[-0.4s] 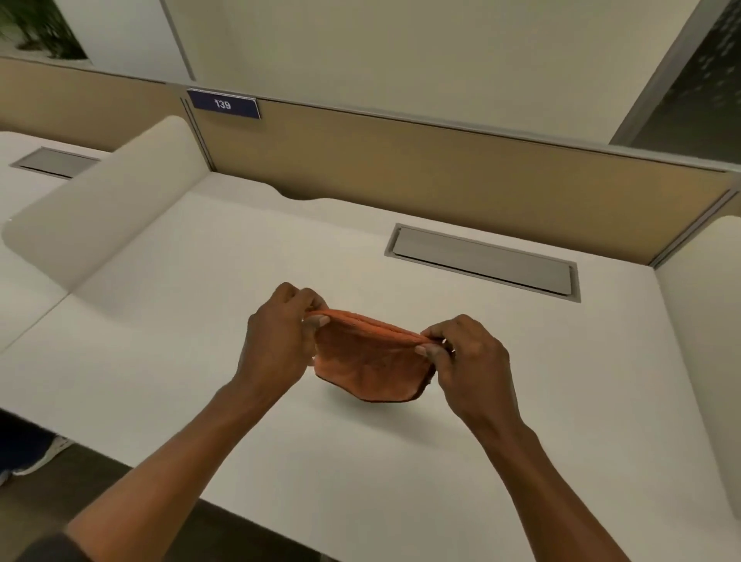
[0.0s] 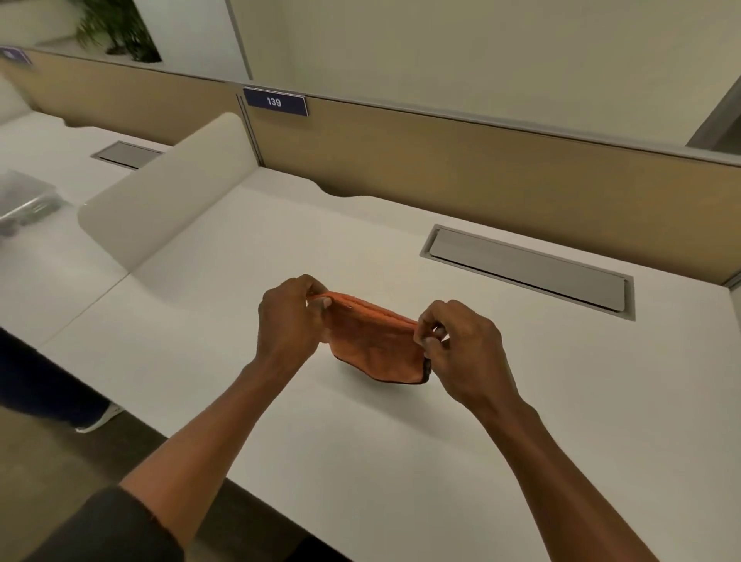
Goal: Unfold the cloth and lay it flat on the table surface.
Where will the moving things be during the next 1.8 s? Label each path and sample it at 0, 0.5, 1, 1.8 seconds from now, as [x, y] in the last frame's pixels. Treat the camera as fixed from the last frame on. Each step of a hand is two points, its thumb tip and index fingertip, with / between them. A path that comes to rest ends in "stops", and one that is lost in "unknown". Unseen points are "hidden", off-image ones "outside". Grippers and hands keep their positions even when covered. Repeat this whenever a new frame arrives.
orange cloth with dark trim: [375, 341] [368, 288] [370, 281] [374, 279]
left hand: [321, 300]/[326, 303] [342, 249]/[341, 251] [366, 290]/[365, 250] [353, 314]/[365, 251]
right hand: [431, 340]/[425, 335] [411, 275]/[403, 269] [378, 287]/[394, 264] [368, 291]/[399, 266]

